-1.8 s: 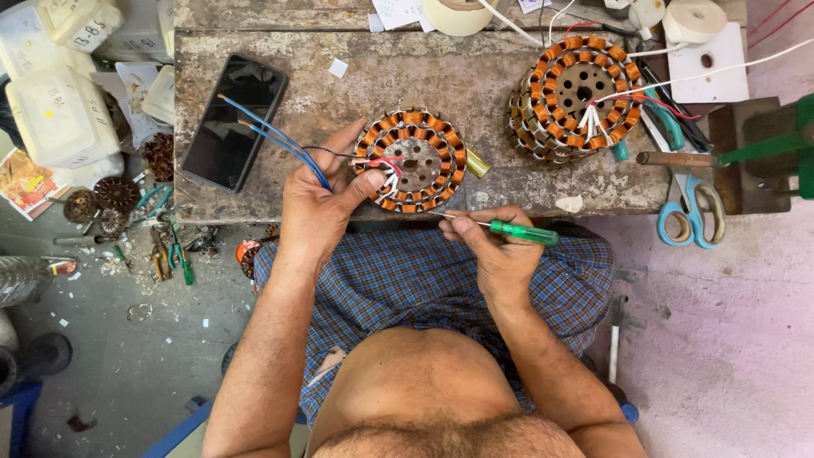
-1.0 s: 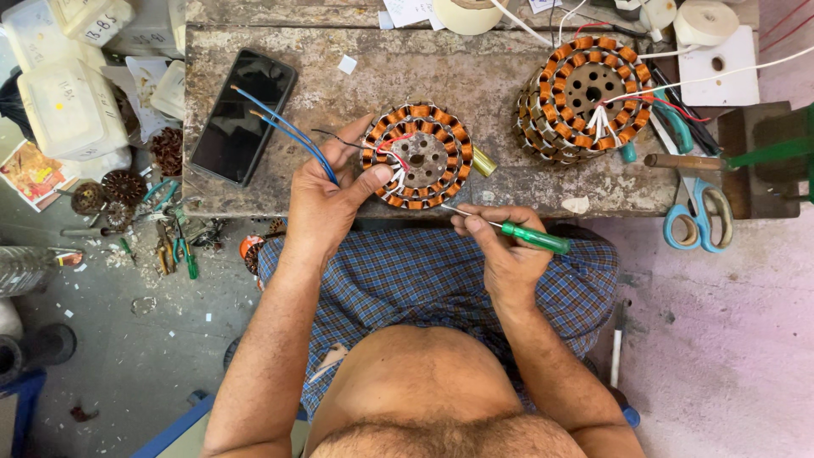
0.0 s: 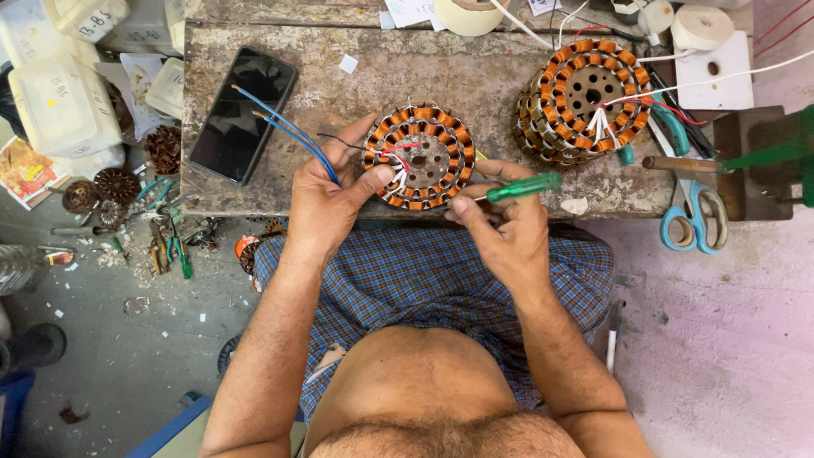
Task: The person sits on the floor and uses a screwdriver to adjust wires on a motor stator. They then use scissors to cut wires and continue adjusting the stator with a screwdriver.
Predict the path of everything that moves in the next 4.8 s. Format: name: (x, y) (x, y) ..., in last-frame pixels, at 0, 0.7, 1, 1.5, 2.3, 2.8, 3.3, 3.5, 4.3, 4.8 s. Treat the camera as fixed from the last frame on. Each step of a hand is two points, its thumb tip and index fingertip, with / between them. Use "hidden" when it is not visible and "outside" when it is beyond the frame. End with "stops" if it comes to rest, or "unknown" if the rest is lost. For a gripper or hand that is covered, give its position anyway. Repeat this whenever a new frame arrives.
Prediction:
copper-wound motor stator with lead wires: (418, 158) (419, 157) (418, 156) (419, 157) (418, 155) (422, 156) (425, 156) (426, 154) (435, 153) (438, 158)
green-handled screwdriver: (506, 192) (488, 223) (478, 216) (479, 198) (529, 225) (542, 220) (552, 213) (547, 210) (554, 191) (555, 133)
left hand: (391, 175)/(373, 120) (391, 175)/(371, 119) (389, 178)/(368, 124) (391, 176)/(373, 120) (392, 168)/(372, 114) (392, 172)/(375, 117) (397, 172)/(380, 117) (397, 174)/(378, 119) (403, 173)/(389, 117) (408, 182)/(392, 123)
right hand: (462, 202)/(483, 167) (459, 230)/(462, 220) (444, 217)/(460, 212) (445, 199)/(459, 194) (492, 215)/(506, 203) (509, 203)/(526, 195) (518, 195)/(534, 186) (515, 191)/(527, 183) (515, 172)/(530, 162) (506, 124)/(526, 106)

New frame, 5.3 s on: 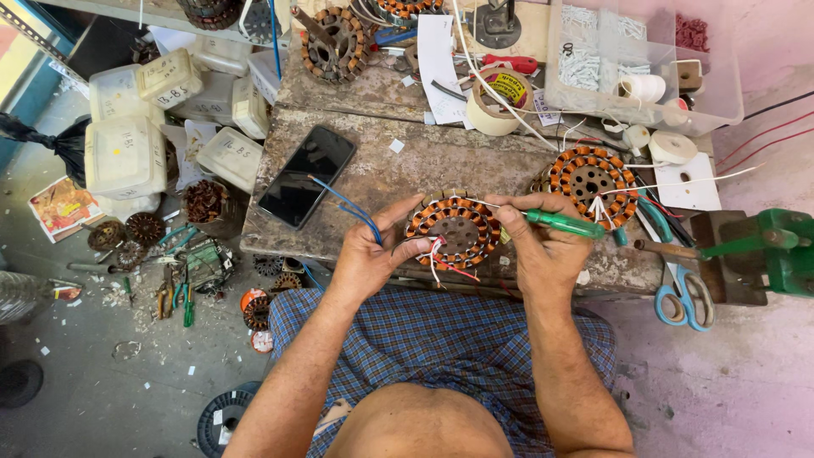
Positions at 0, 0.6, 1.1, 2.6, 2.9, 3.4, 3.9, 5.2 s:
copper-wound motor stator with lead wires: (453, 232) (452, 229) (453, 230) (487, 232) stops
green-handled screwdriver: (542, 219) (527, 226) (523, 220) (571, 223) (587, 227) (585, 220) (581, 226) (565, 229)
left hand: (429, 249)/(420, 200) (428, 246)/(418, 200) (432, 247)/(421, 200) (469, 250)/(469, 202) (476, 250)/(480, 196) stops
right hand: (505, 209)/(518, 200) (493, 218)/(509, 209) (485, 213)/(501, 204) (531, 215)/(545, 204) (545, 216)/(564, 207) (543, 214)/(564, 204) (539, 215)/(558, 207) (531, 217)/(547, 209)

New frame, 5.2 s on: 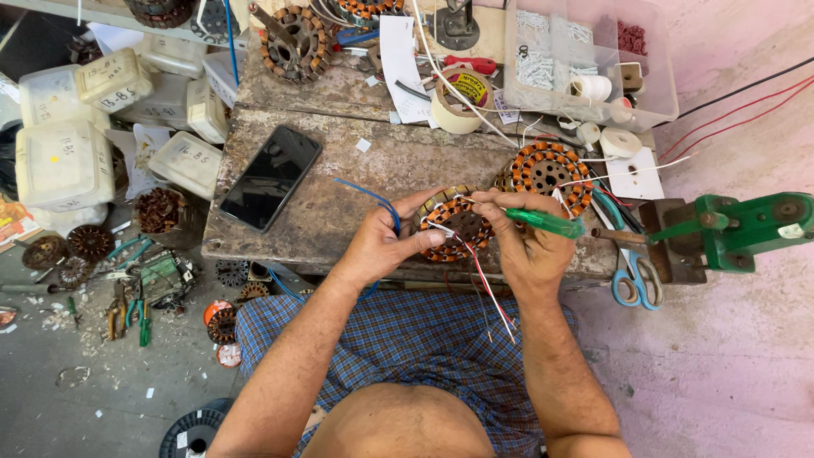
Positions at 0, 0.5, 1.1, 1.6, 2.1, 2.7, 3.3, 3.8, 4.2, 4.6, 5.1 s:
green-handled screwdriver: (521, 216) (523, 195) (532, 175) (524, 203) (503, 210) (506, 179) (500, 198) (499, 169) (507, 168) (519, 219) (509, 258)
right hand: (491, 208)/(504, 199) (489, 193)/(495, 185) (502, 187)/(519, 168) (490, 201)/(497, 192) (475, 204)/(485, 191) (480, 196)/(490, 176) (475, 202)/(484, 185) (475, 186)/(484, 170) (481, 186)/(487, 165) (486, 215)/(490, 204) (474, 232)/(484, 229)

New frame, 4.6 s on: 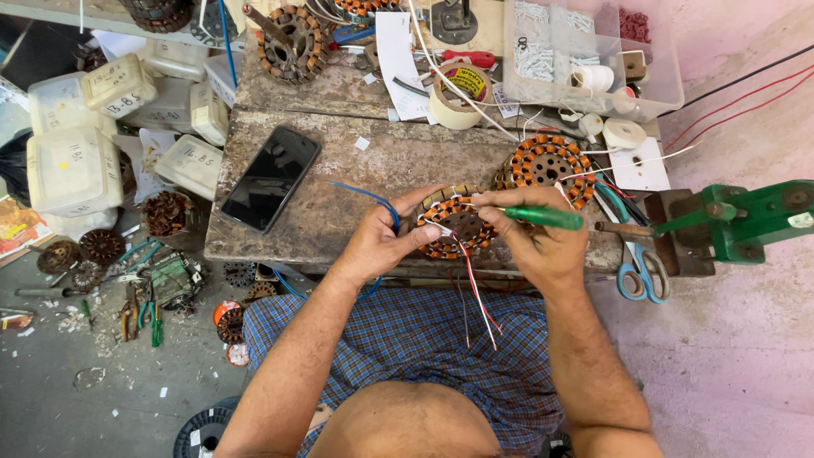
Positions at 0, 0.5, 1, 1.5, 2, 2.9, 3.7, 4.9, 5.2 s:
green-handled screwdriver: (521, 214) (512, 255) (513, 261) (514, 265) (513, 267) (511, 269) (497, 268) (508, 235) (507, 243)
right hand: (488, 211)/(491, 200) (476, 229)/(485, 226) (475, 230)/(487, 228) (474, 232)/(482, 230) (472, 233)/(481, 230) (469, 235)/(478, 235) (464, 238)/(463, 228) (474, 214)/(483, 210) (472, 218)/(480, 214)

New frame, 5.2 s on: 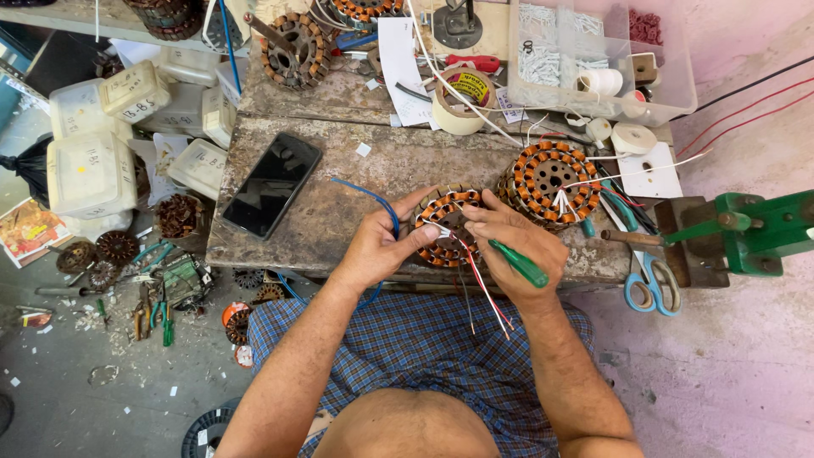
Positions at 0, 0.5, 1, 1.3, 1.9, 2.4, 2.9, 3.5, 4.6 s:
green-handled screwdriver: (504, 252) (482, 280) (492, 269) (494, 245) (483, 160) (486, 143) (492, 140) (536, 213) (565, 239)
right hand: (469, 226)/(476, 222) (456, 244)/(452, 236) (461, 235)/(466, 232) (468, 223)/(482, 208) (461, 189)/(467, 164) (473, 179)/(475, 137) (475, 179)/(474, 142) (501, 218)/(522, 200) (535, 222)/(558, 218)

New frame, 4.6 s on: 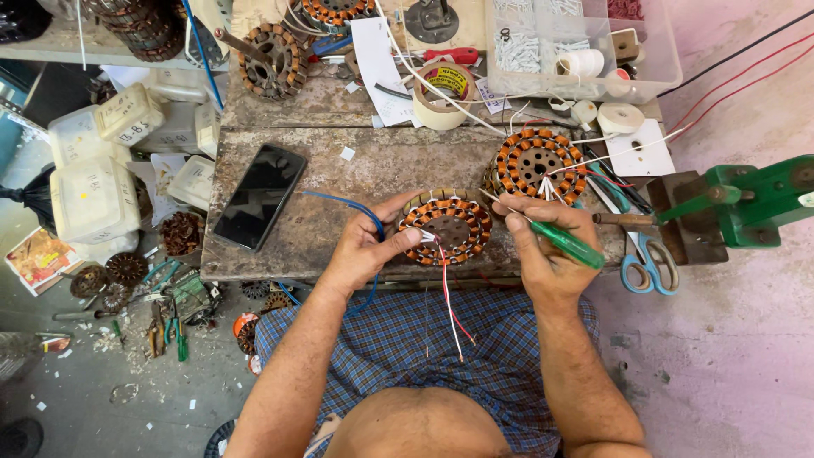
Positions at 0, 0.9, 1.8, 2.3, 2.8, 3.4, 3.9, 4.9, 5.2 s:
green-handled screwdriver: (547, 232) (555, 213) (549, 226) (527, 217) (518, 219) (517, 224) (515, 227) (505, 230) (504, 233)
right hand: (515, 216)/(537, 210) (521, 210)/(544, 196) (511, 214)/(529, 204) (494, 209)/(513, 193) (487, 211)/(506, 194) (487, 215)/(505, 201) (484, 217)/(497, 207) (472, 221)/(486, 207) (469, 222)/(480, 210)

